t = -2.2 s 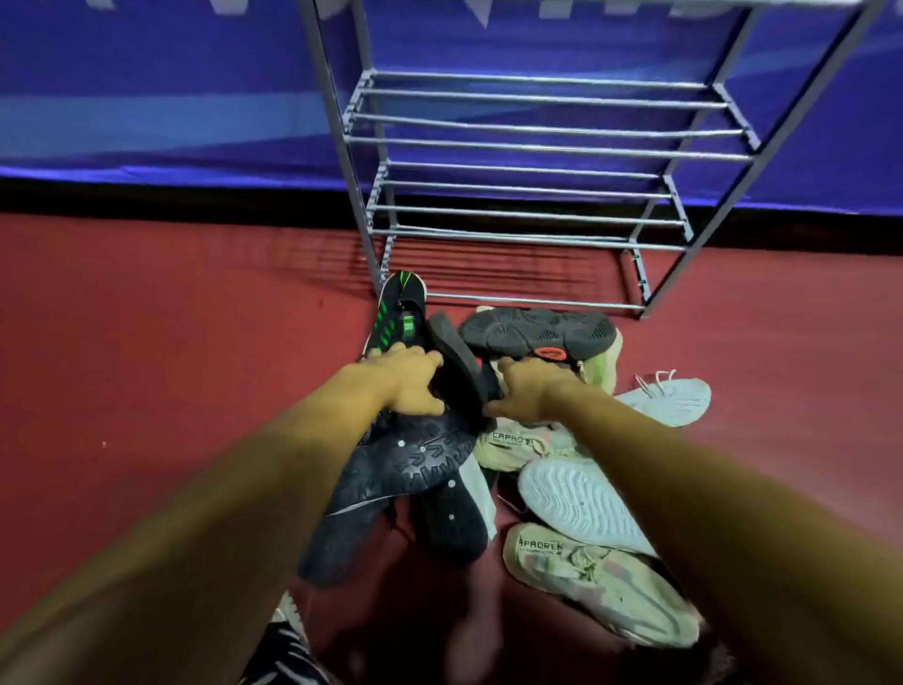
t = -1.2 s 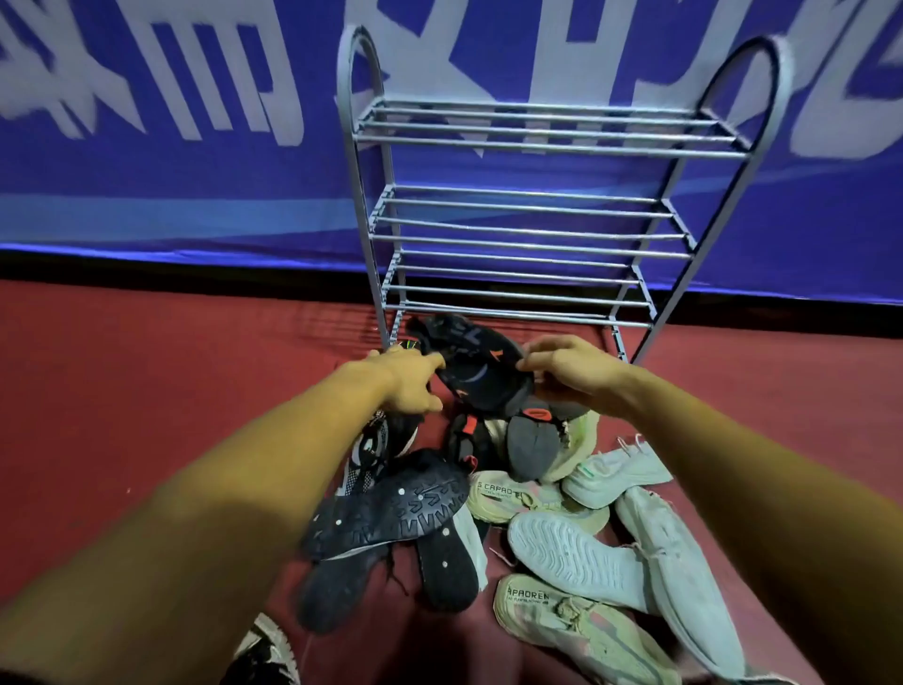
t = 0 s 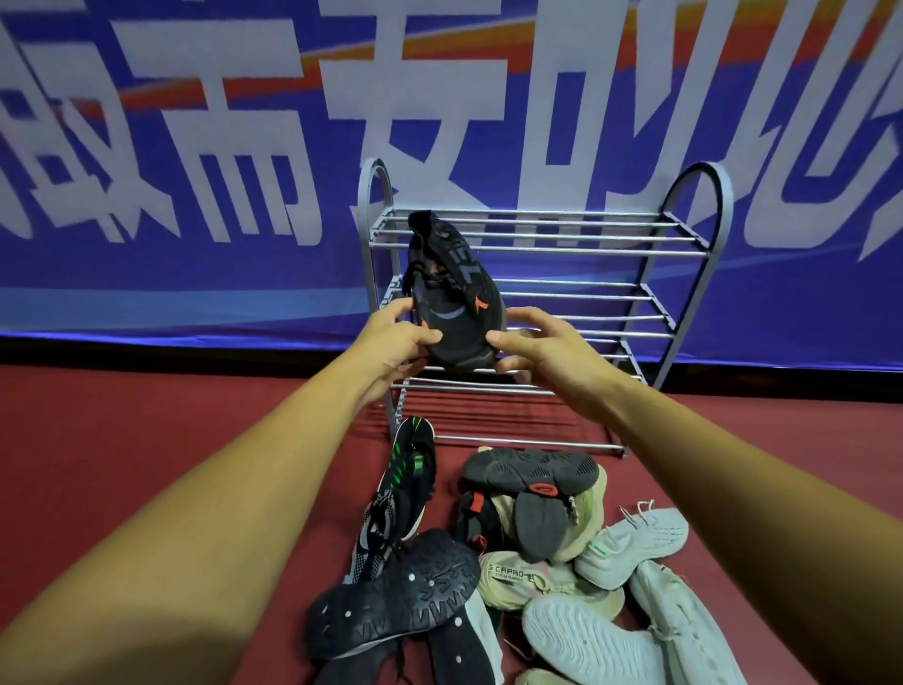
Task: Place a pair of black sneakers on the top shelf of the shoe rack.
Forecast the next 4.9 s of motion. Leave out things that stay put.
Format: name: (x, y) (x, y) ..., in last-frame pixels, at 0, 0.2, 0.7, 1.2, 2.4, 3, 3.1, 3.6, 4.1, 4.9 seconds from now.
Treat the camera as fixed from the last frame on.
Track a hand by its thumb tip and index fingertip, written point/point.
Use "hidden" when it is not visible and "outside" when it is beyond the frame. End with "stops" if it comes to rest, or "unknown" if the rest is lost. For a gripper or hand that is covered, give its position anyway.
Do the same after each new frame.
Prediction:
black sneaker with orange marks: (454, 294) (450, 278) (431, 243) (419, 226) (406, 229) stops
black and gray mesh sneaker: (353, 667) (353, 667) (353, 667) (353, 667) (353, 667) (353, 667) (353, 667) (353, 667) (391, 574) (409, 554)
left hand: (436, 339)/(433, 308) (436, 315)/(431, 296) (425, 264)/(410, 258) (412, 246)/(395, 243) (433, 390)/(419, 377) (457, 501)/(448, 474) (461, 515)/(453, 486) (412, 562)/(404, 539) (379, 569)/(381, 563) (389, 560)/(382, 553)
right hand: (486, 334)/(491, 317) (467, 321)/(476, 300) (445, 267)/(459, 255) (431, 254)/(441, 242) (467, 396)/(479, 377) (509, 500)/(519, 472) (507, 510)/(514, 484) (465, 555)/(473, 534) (413, 551)/(418, 540) (439, 547)/(447, 542)

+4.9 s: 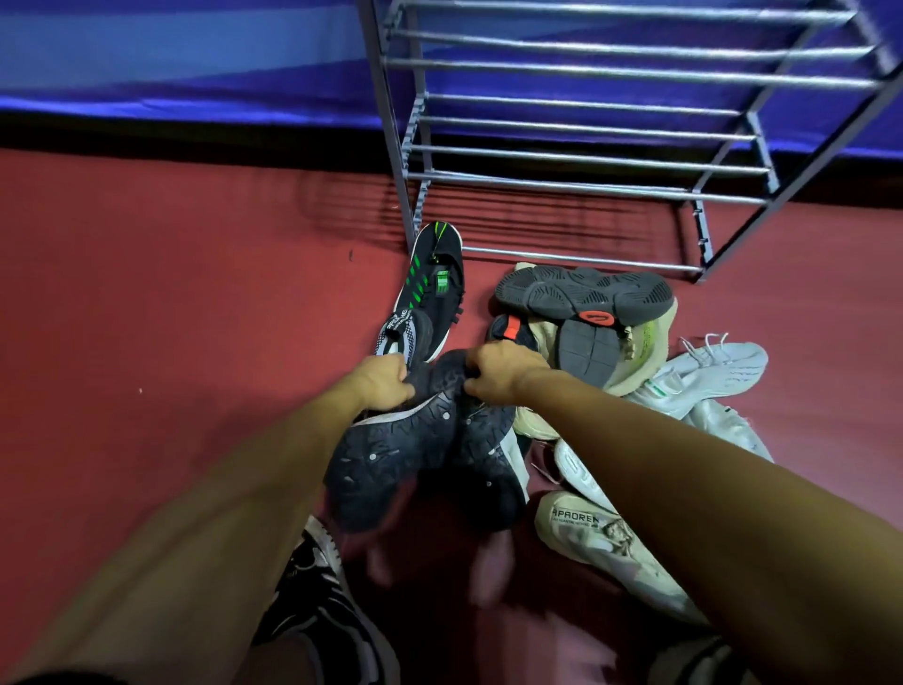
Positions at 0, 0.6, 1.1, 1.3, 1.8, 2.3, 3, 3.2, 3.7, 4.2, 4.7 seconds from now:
black sneaker with orange marks: (586, 353) (586, 353) (586, 353) (586, 353) (586, 353) (586, 353) (577, 359) (576, 362) (606, 311) (648, 226) (609, 187)
black and gray mesh sneaker: (430, 384) (524, 290) (594, 223) (590, 242) (568, 292) (432, 378) stops
left hand: (408, 389)/(400, 382) (540, 223)/(513, 200) (634, 124)/(666, 91) (561, 162)/(587, 140) (564, 214)/(568, 212) (578, 244)/(579, 242) (566, 341)/(557, 325) (570, 348)/(560, 324) (561, 305)/(583, 300) (624, 180)/(614, 194) (597, 61)/(576, 116)
right hand: (467, 382)/(476, 375) (533, 320)/(544, 287) (649, 216)/(630, 207) (662, 212)/(640, 210) (633, 228)/(623, 228) (660, 270)/(662, 278) (586, 361)/(602, 346) (582, 358)/(603, 337) (661, 313)/(651, 316) (747, 146)/(718, 171) (676, 120)/(663, 134)

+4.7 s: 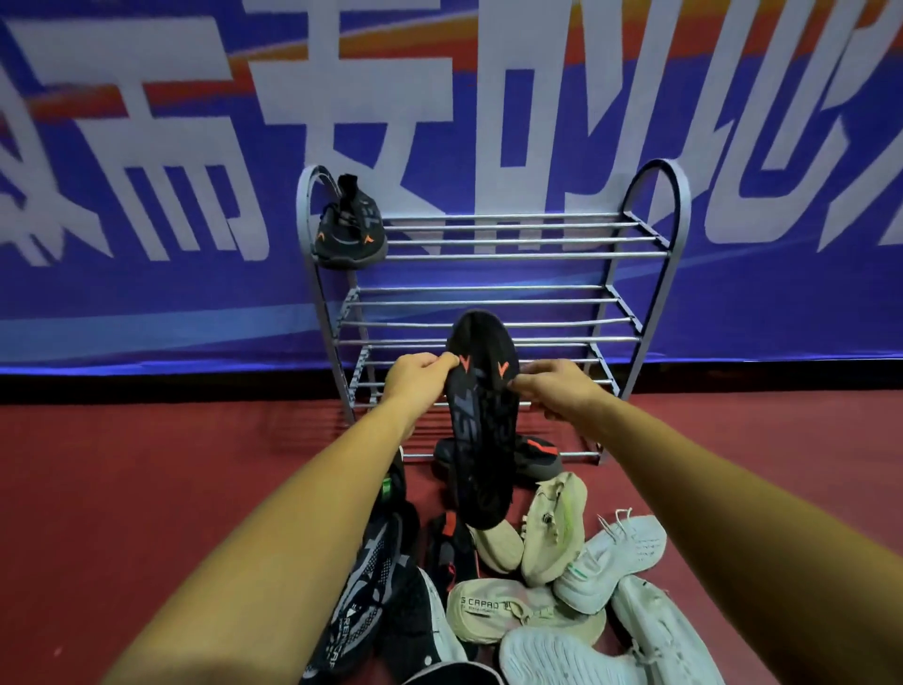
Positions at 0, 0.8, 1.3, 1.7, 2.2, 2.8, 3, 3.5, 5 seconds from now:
black sneaker with orange marks: (481, 417) (487, 330) (480, 308) (485, 286) (464, 294) (452, 281) (458, 276) (450, 273) (468, 275)
left hand: (455, 354)/(450, 380) (443, 360)/(449, 378) (410, 311)/(420, 326) (431, 295)/(430, 303) (445, 289)/(415, 304) (437, 280)/(424, 291) (450, 289)/(432, 279) (433, 285)/(419, 278) (383, 272)/(389, 291)
right hand: (506, 380)/(505, 385) (529, 309)/(533, 324) (541, 296)/(535, 310) (543, 296)/(543, 301) (511, 306)/(511, 312) (531, 320)/(521, 323) (518, 322)/(513, 325) (491, 316)/(494, 312) (533, 278)/(531, 274)

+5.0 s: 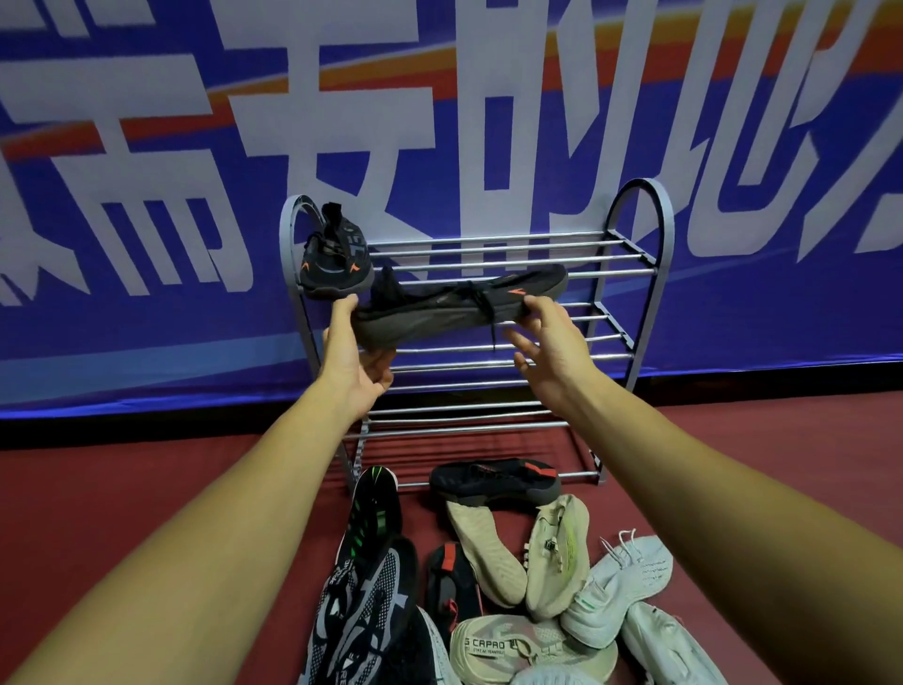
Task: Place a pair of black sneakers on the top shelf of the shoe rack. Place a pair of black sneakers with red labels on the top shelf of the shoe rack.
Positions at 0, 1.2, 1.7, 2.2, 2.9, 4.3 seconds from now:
black sneaker with orange marks: (457, 304) (402, 270) (391, 266) (394, 260) (395, 261) hidden
left hand: (370, 302)/(377, 321) (394, 290)/(375, 280) (391, 276)/(362, 267) (393, 283)/(362, 264) (394, 283)/(366, 267) (486, 490)/(481, 473)
right hand: (523, 302)/(521, 298) (401, 310)/(411, 286) (406, 292)/(410, 272) (410, 284)/(419, 274) (426, 305)/(422, 279) (507, 492)/(511, 477)

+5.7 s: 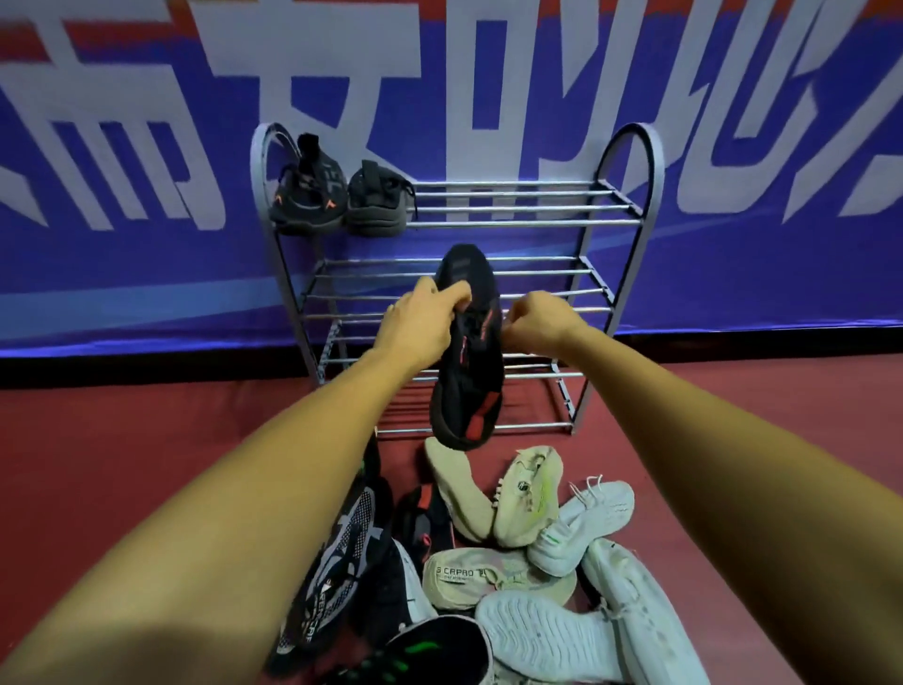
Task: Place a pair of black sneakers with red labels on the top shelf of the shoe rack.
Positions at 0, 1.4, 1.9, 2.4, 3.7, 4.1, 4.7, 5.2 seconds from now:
black sneaker with red label: (467, 346) (449, 222) (441, 207) stops
left hand: (446, 310)/(461, 304) (424, 249)/(419, 247) (444, 237)/(424, 222) (445, 251)/(415, 240) (448, 333)/(428, 328) (435, 469)/(429, 456) (413, 513)/(411, 489) (417, 515)/(407, 487)
right hand: (503, 334)/(511, 341) (455, 264)/(467, 239) (453, 245)/(459, 218) (449, 250)/(471, 235) (464, 337)/(477, 324) (447, 449)/(455, 440) (425, 511)/(442, 501) (449, 517)/(447, 500)

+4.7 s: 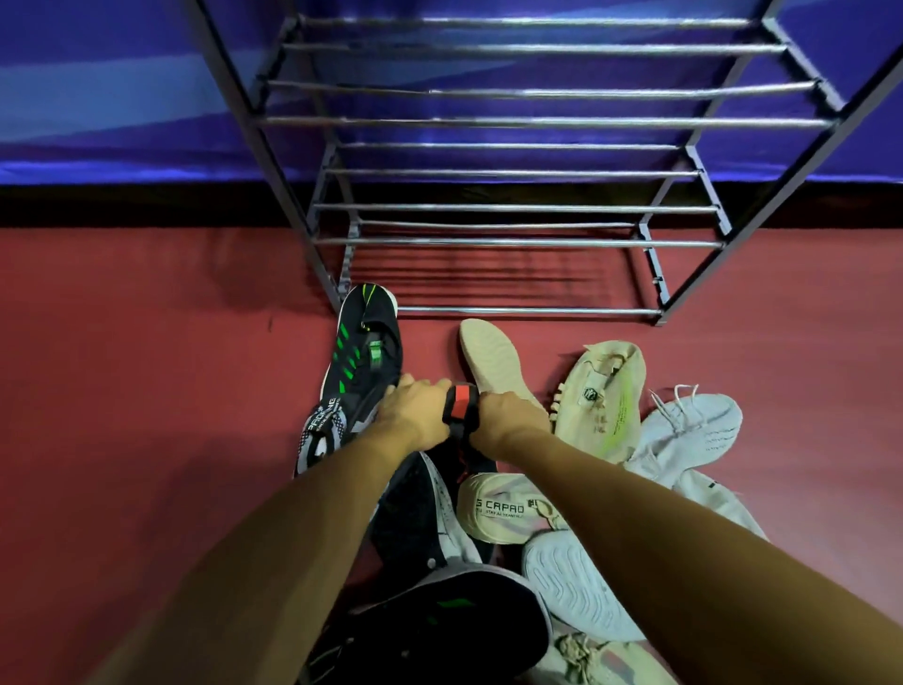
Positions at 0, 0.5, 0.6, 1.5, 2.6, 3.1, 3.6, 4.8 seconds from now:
black sneaker with red label: (459, 431) (463, 428) (464, 427) (470, 418) (584, 382) (780, 211) outside outside
left hand: (445, 425)/(443, 393) (450, 425)/(436, 387) (450, 424)/(433, 393) (444, 416)/(433, 386) (539, 215)/(556, 189) outside (774, 35)/(787, 1) outside
right hand: (462, 426)/(483, 411) (493, 434)/(490, 411) (493, 437)/(492, 415) (491, 438)/(504, 416) (636, 293)/(638, 245) (759, 153)/(745, 105) outside outside

